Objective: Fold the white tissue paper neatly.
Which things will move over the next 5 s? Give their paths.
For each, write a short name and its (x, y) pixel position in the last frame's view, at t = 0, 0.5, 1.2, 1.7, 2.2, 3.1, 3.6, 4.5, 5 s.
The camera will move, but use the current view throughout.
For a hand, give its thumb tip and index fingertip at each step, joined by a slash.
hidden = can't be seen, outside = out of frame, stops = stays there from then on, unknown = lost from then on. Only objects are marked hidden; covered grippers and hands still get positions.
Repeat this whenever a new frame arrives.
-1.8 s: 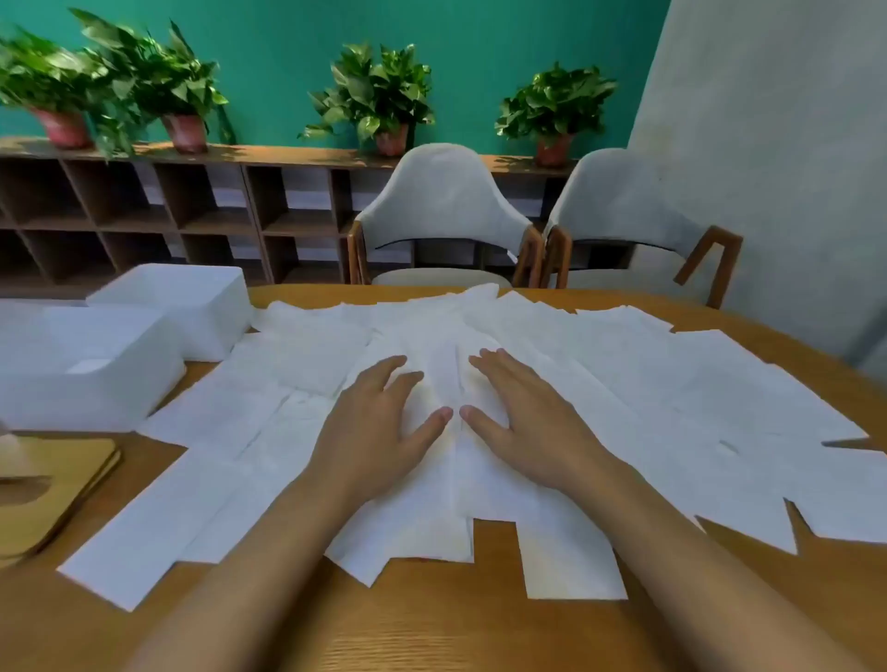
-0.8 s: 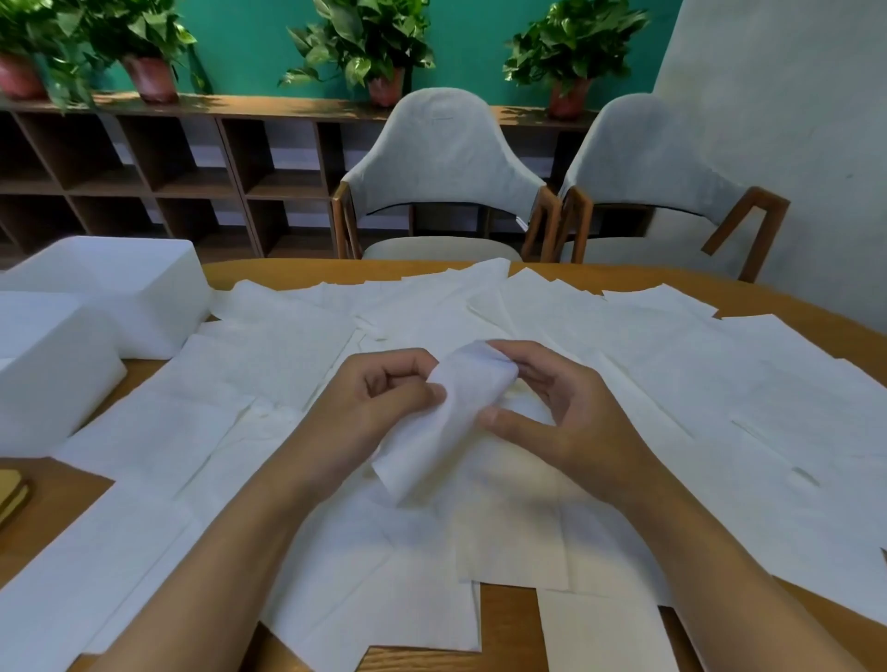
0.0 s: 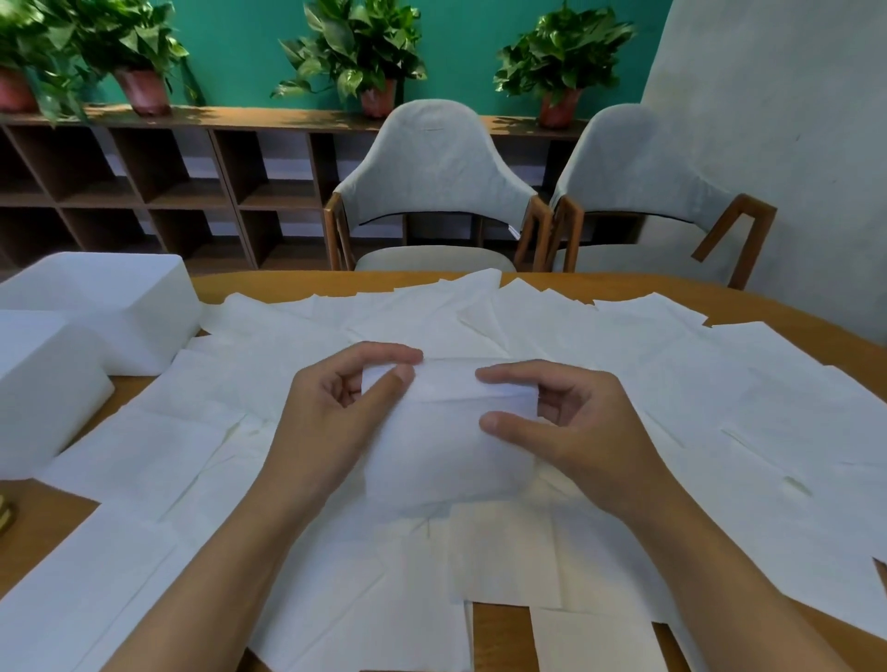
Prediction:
white tissue paper: (450, 430) (457, 433) (454, 406) (501, 390) (497, 385) (457, 416) (452, 421) (503, 380) (504, 374)
white tissue paper: hidden hidden hidden (463, 464) (433, 479) (457, 419) hidden hidden hidden
white tissue paper: (502, 547) (502, 547) (502, 547) (502, 547) (502, 547) (502, 547) (502, 547) (446, 511) (456, 529)
left hand: (407, 366)/(420, 358) (437, 395)/(443, 386) (415, 366)/(419, 369) (471, 519)/(449, 452) (449, 454)/(444, 453) (423, 383)/(418, 377) (426, 388)/(424, 378) (453, 444)/(454, 435) (471, 480)/(434, 457)
right hand: (488, 414)/(487, 367) (487, 398)/(490, 373) (490, 386)/(536, 304) (531, 361)/(530, 365) (531, 357)/(528, 357) (491, 389)/(476, 391) (476, 413)/(460, 375) (528, 385)/(518, 349) (530, 381)/(515, 352)

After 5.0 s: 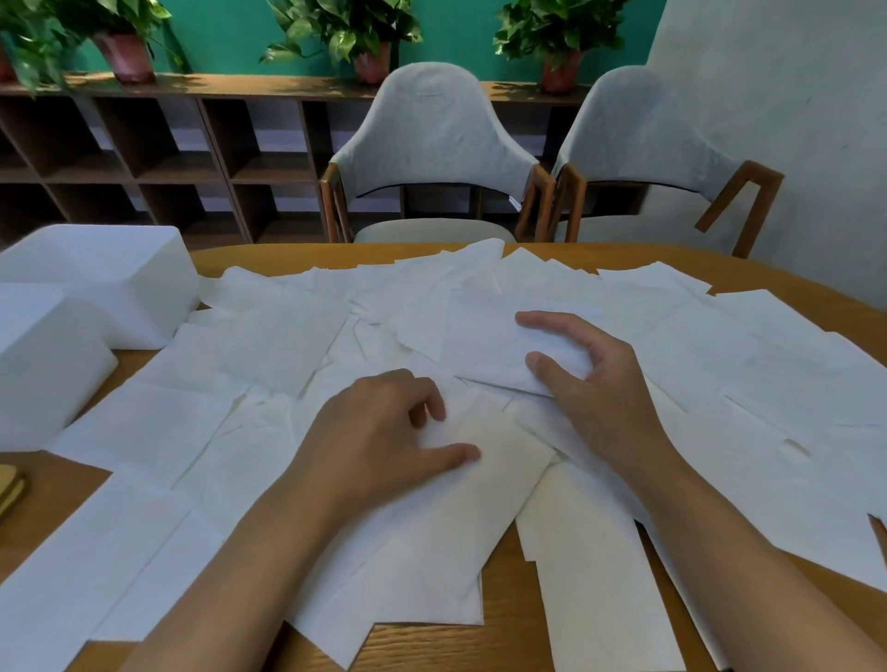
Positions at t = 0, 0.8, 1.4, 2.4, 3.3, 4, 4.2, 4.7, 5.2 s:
white tissue paper: (510, 342) (475, 363) (510, 364) (459, 420) (472, 392) (496, 355) (495, 356) (496, 360) (514, 361)
white tissue paper: (464, 492) (445, 487) (443, 450) (456, 425) hidden hidden hidden hidden hidden
white tissue paper: hidden hidden hidden hidden hidden (496, 453) (498, 453) (482, 380) (462, 400)
left hand: (478, 445)/(441, 425) (439, 413)/(448, 409) (449, 392)/(457, 371) (449, 377)/(444, 380) (427, 360)/(428, 332) (499, 478)/(497, 460) (504, 477)/(507, 457) (437, 372)/(446, 380) (451, 360)/(455, 366)
right hand: (536, 348)/(521, 320) (505, 366)/(475, 353) (475, 389)/(481, 378) (487, 380)/(476, 366) (503, 372)/(482, 343) (531, 346)/(510, 323) (530, 349)/(507, 324) (519, 345)/(492, 356) (512, 359)/(498, 345)

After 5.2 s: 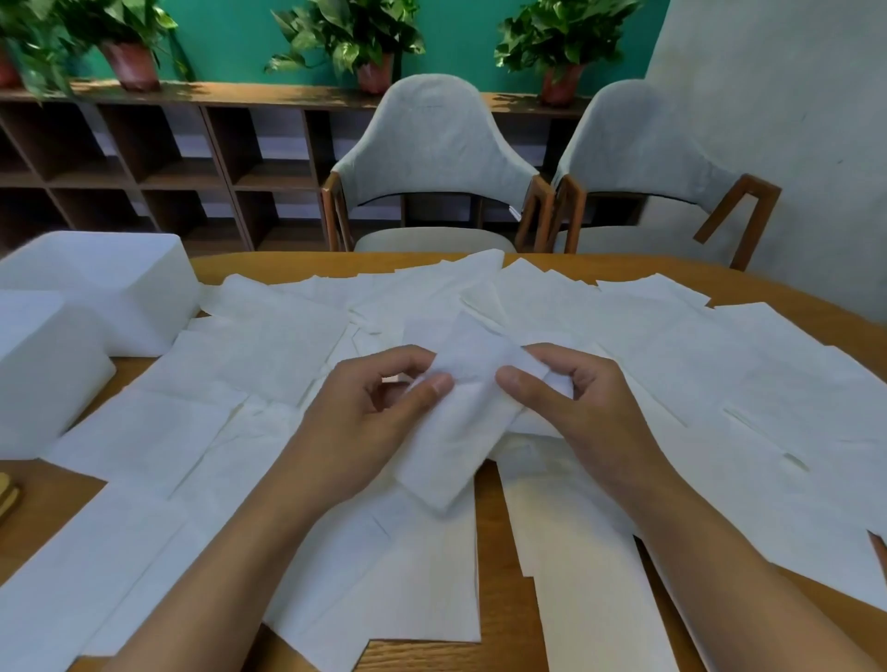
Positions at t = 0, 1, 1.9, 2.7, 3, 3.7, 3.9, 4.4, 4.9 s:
white tissue paper: (513, 374) (457, 430) (501, 378) (479, 356) (485, 410) (469, 409) (498, 403) (459, 432) (458, 426)
white tissue paper: (460, 413) (453, 434) hidden hidden hidden hidden hidden hidden hidden
white tissue paper: (596, 582) (596, 582) (596, 582) (478, 447) (436, 446) (435, 431) (415, 462) (438, 438) (457, 430)
left hand: (450, 373)/(454, 378) (459, 395)/(447, 353) (547, 548)/(572, 543) (460, 387)/(478, 379) (444, 378)/(459, 375) (431, 375)/(419, 368) (441, 380)/(452, 363) (441, 399)/(432, 335) (448, 375)/(426, 323)
right hand: (511, 373)/(497, 358) (462, 403)/(459, 354) (530, 370)/(506, 348) (610, 322)/(513, 372) (499, 379)/(506, 370) (506, 377)/(532, 293) (495, 385)/(481, 360) (479, 387)/(469, 371) (477, 391)/(505, 300)

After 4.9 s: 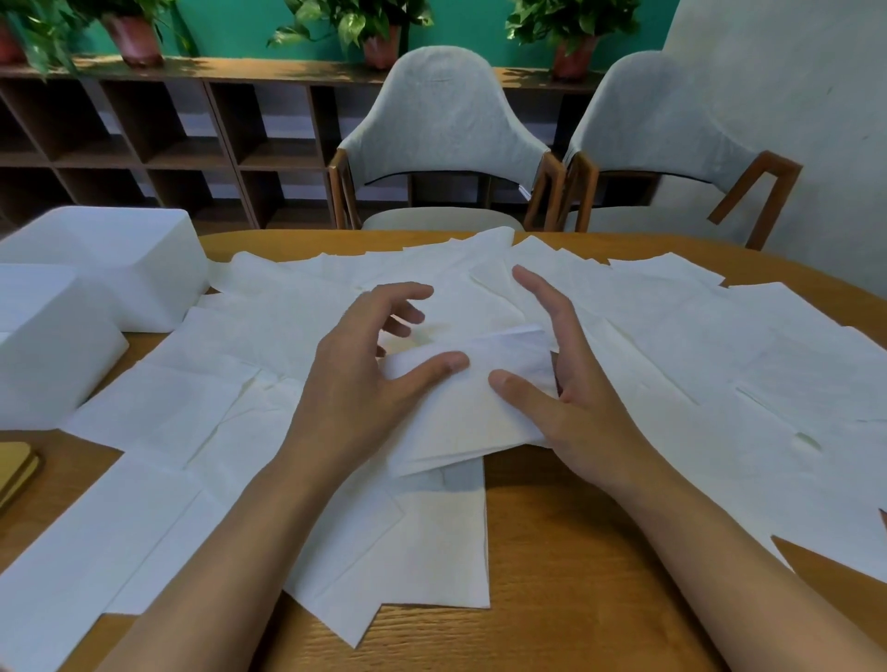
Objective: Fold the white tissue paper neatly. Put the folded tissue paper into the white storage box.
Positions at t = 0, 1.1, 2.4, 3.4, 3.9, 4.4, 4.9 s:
white tissue paper: (468, 399) (502, 355) (474, 404) (485, 382) (476, 374) (381, 337) (35, 307)
white tissue paper: (441, 538) (438, 532) (471, 410) (483, 384) hidden hidden hidden
left hand: (459, 348)/(437, 296) (505, 466)/(450, 457) (454, 368)/(458, 357) (452, 339)/(420, 270) (448, 366)/(461, 334) (339, 333)/(345, 279) outside
right hand: (488, 365)/(517, 272) (522, 353)/(509, 319) (487, 385)/(491, 307) (513, 347)/(567, 253) (502, 370)/(500, 310) (420, 344)/(423, 291) (20, 317)/(50, 247)

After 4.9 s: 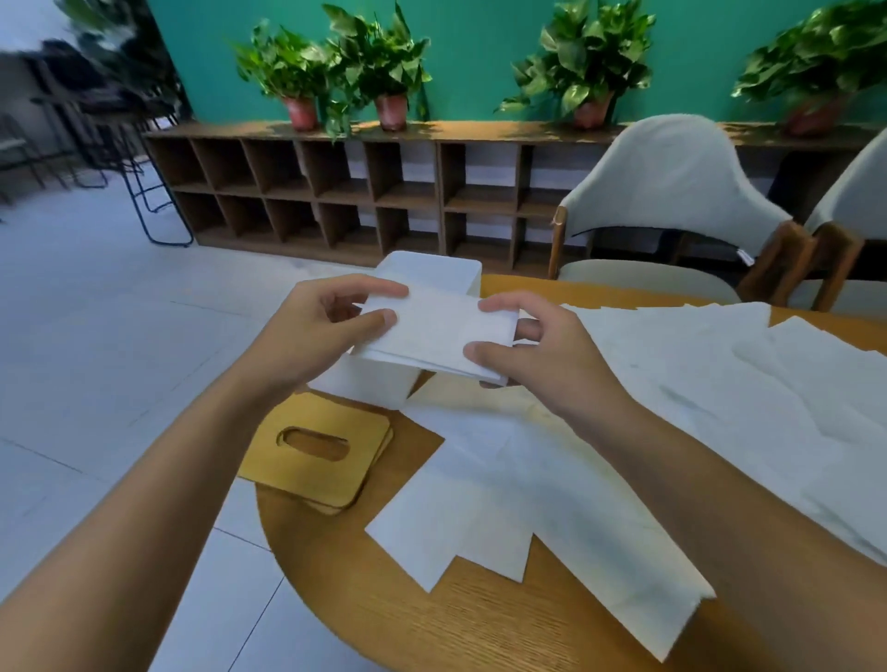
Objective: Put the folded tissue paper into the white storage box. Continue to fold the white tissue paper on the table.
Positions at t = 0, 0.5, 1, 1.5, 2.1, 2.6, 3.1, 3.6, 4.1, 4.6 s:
white tissue paper: (437, 333) (354, 324) (345, 341) stops
white tissue paper: hidden hidden hidden hidden (647, 422) (655, 446) (691, 419) (710, 406) (716, 412) (724, 415)
white tissue paper: hidden hidden hidden hidden (713, 493) (713, 493) (713, 493) (719, 491) (720, 484) (716, 453)
left hand: (393, 311)/(407, 289) (319, 302)/(323, 288) (337, 316)/(341, 309) (496, 338)/(493, 289) (648, 448)/(627, 408) (622, 391)/(625, 390) (654, 423)/(674, 401) (730, 522)/(676, 476) (691, 465)/(692, 469) (656, 407)/(658, 396)
right hand: (463, 344)/(478, 301) (371, 325)/(385, 298) (359, 309)/(384, 304) (500, 369)/(521, 297) (662, 477)/(665, 411) (675, 446)/(710, 378) (721, 423)/(720, 389) (741, 414)/(732, 394) (756, 413)/(732, 392) (717, 424)/(707, 416)

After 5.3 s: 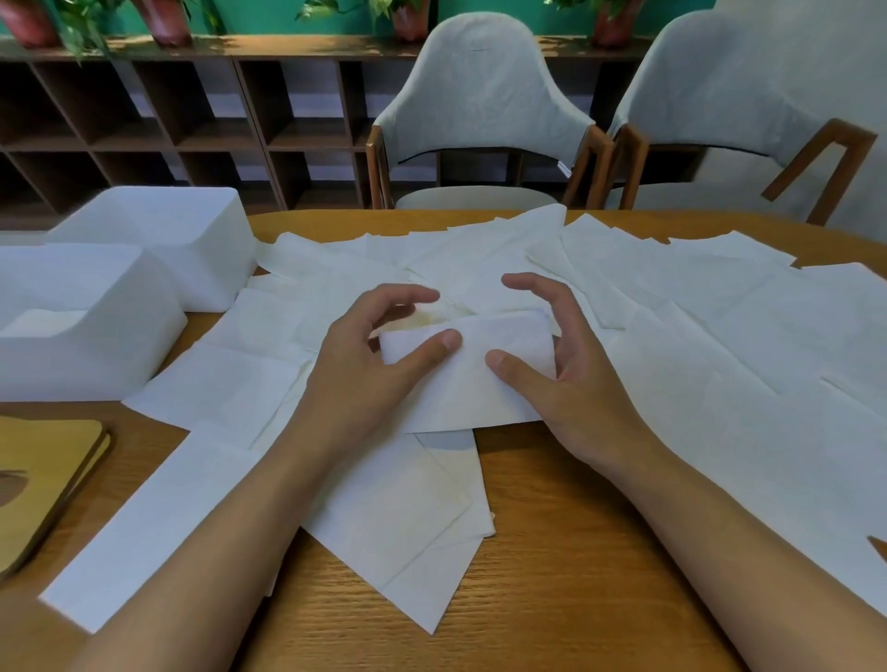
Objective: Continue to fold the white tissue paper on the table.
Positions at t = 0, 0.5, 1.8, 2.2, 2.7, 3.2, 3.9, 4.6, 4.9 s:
white tissue paper: (468, 371) (485, 358) (478, 374) (478, 369) (486, 359) (492, 354) (494, 332) (462, 375) (473, 367)
white tissue paper: (457, 471) (457, 471) (473, 377) (479, 370) hidden hidden hidden hidden hidden
white tissue paper: (385, 506) (385, 506) (385, 506) (385, 506) (385, 506) (381, 507) (442, 395) (453, 377) (468, 368)
left hand: (451, 328)/(439, 296) (448, 345)/(428, 287) (449, 332)/(450, 322) (458, 324)/(447, 298) (408, 314)/(412, 278) (439, 475)/(443, 461) (439, 361)/(439, 349) (449, 324)/(440, 317) (440, 316)/(437, 275)
right hand: (485, 347)/(506, 277) (508, 343)/(490, 329) (486, 357)/(495, 301) (488, 350)/(526, 258) (507, 351)/(491, 328) (513, 349)/(495, 328) (503, 350)/(502, 336) (469, 375)/(500, 265) (489, 357)/(540, 239)

